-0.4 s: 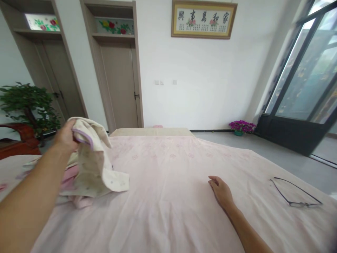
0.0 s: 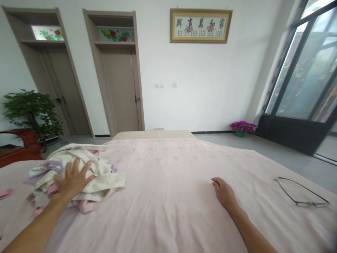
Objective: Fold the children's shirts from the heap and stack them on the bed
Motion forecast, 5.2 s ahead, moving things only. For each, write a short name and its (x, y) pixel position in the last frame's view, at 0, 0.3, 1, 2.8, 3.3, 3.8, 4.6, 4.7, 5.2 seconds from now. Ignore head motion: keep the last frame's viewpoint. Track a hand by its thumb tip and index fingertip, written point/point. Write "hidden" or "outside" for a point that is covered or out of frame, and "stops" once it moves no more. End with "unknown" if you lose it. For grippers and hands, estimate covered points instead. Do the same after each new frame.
cream patterned shirt with purple collar: (87, 171) (86, 169) (83, 167) (83, 167) (89, 168) (138, 167) (152, 173) (150, 172) (164, 151)
left hand: (93, 170)/(89, 161) (83, 164)/(81, 156) (121, 191)/(127, 179) (89, 187)/(85, 180) (74, 168)/(69, 172) (152, 185)/(154, 184) (145, 164)/(146, 168) (144, 162)/(145, 166) (137, 133)/(136, 136)

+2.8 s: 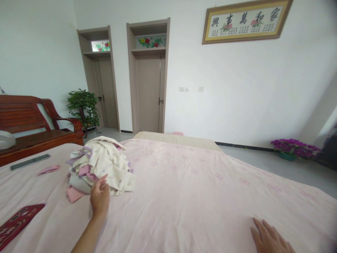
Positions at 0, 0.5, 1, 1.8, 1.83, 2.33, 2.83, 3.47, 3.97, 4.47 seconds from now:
cream patterned shirt with purple collar: (108, 163) (111, 164) (154, 176) (168, 186) (167, 185) (187, 166) (212, 202) (193, 209) (191, 212) (194, 215)
left hand: (108, 183)/(106, 175) (99, 161)/(95, 164) (166, 202)/(169, 202) (162, 177)/(162, 181) (161, 174)/(162, 179) (158, 141)/(157, 142) (171, 142)/(167, 147) (173, 165)/(171, 166) (182, 179)/(176, 170) (181, 179)/(177, 171)

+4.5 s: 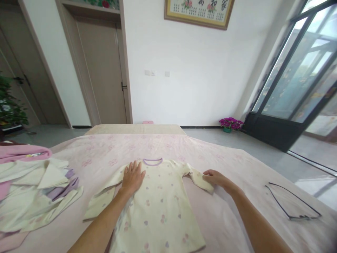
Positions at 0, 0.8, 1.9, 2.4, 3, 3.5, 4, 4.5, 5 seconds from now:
left hand: (144, 171)/(141, 163) (144, 171)/(141, 163) (136, 167)/(137, 160) (113, 178)/(114, 179) (119, 185)/(122, 180) (103, 166)/(110, 167) (93, 179)/(86, 182) (96, 172)/(101, 169) (132, 177)/(128, 168)

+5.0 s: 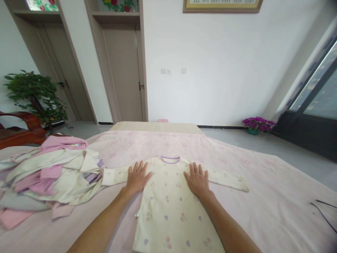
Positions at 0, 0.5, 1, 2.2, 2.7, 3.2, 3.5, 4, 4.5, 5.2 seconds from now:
cream patterned shirt with purple collar: (172, 202) (173, 201) (173, 201) (174, 201) (172, 203) (172, 195) (172, 198) (172, 200) (176, 205) (172, 208)
left hand: (151, 174)/(148, 164) (123, 174)/(120, 166) (171, 192)/(168, 178) (150, 250)/(154, 219) (162, 177)/(158, 166) (159, 166)/(157, 157) (137, 167)/(135, 160) (109, 172)/(110, 171) (155, 193)/(160, 186) (136, 235)/(136, 232)
right hand: (186, 173)/(191, 165) (223, 182)/(223, 173) (177, 190)/(179, 176) (203, 224)/(202, 203) (180, 172)/(182, 163) (183, 165)/(185, 158) (194, 167)/(199, 159) (185, 183)/(186, 171) (155, 190)/(155, 185) (181, 168)/(181, 161)

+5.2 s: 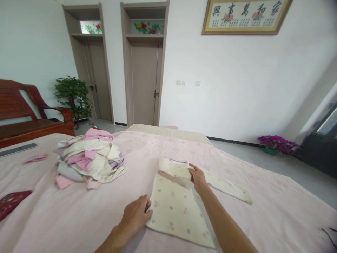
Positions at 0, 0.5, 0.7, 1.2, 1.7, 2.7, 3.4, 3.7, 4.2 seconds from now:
cream patterned shirt with purple collar: (178, 199) (186, 196) (186, 196) (188, 198) (185, 198) (184, 195) stops
left hand: (148, 211)/(149, 209) (161, 218)/(168, 213) (166, 226)/(170, 218) (175, 239)/(174, 206) (174, 184)/(170, 171) (168, 165)/(168, 160) (167, 164)/(168, 160) stops
right hand: (188, 168)/(189, 163) (202, 167)/(202, 162) (204, 170)/(206, 166) (204, 171)/(207, 168) (204, 171)/(206, 167) (206, 171)/(209, 168) (180, 190)/(171, 182) (173, 200)/(164, 196) (166, 203)/(162, 207)

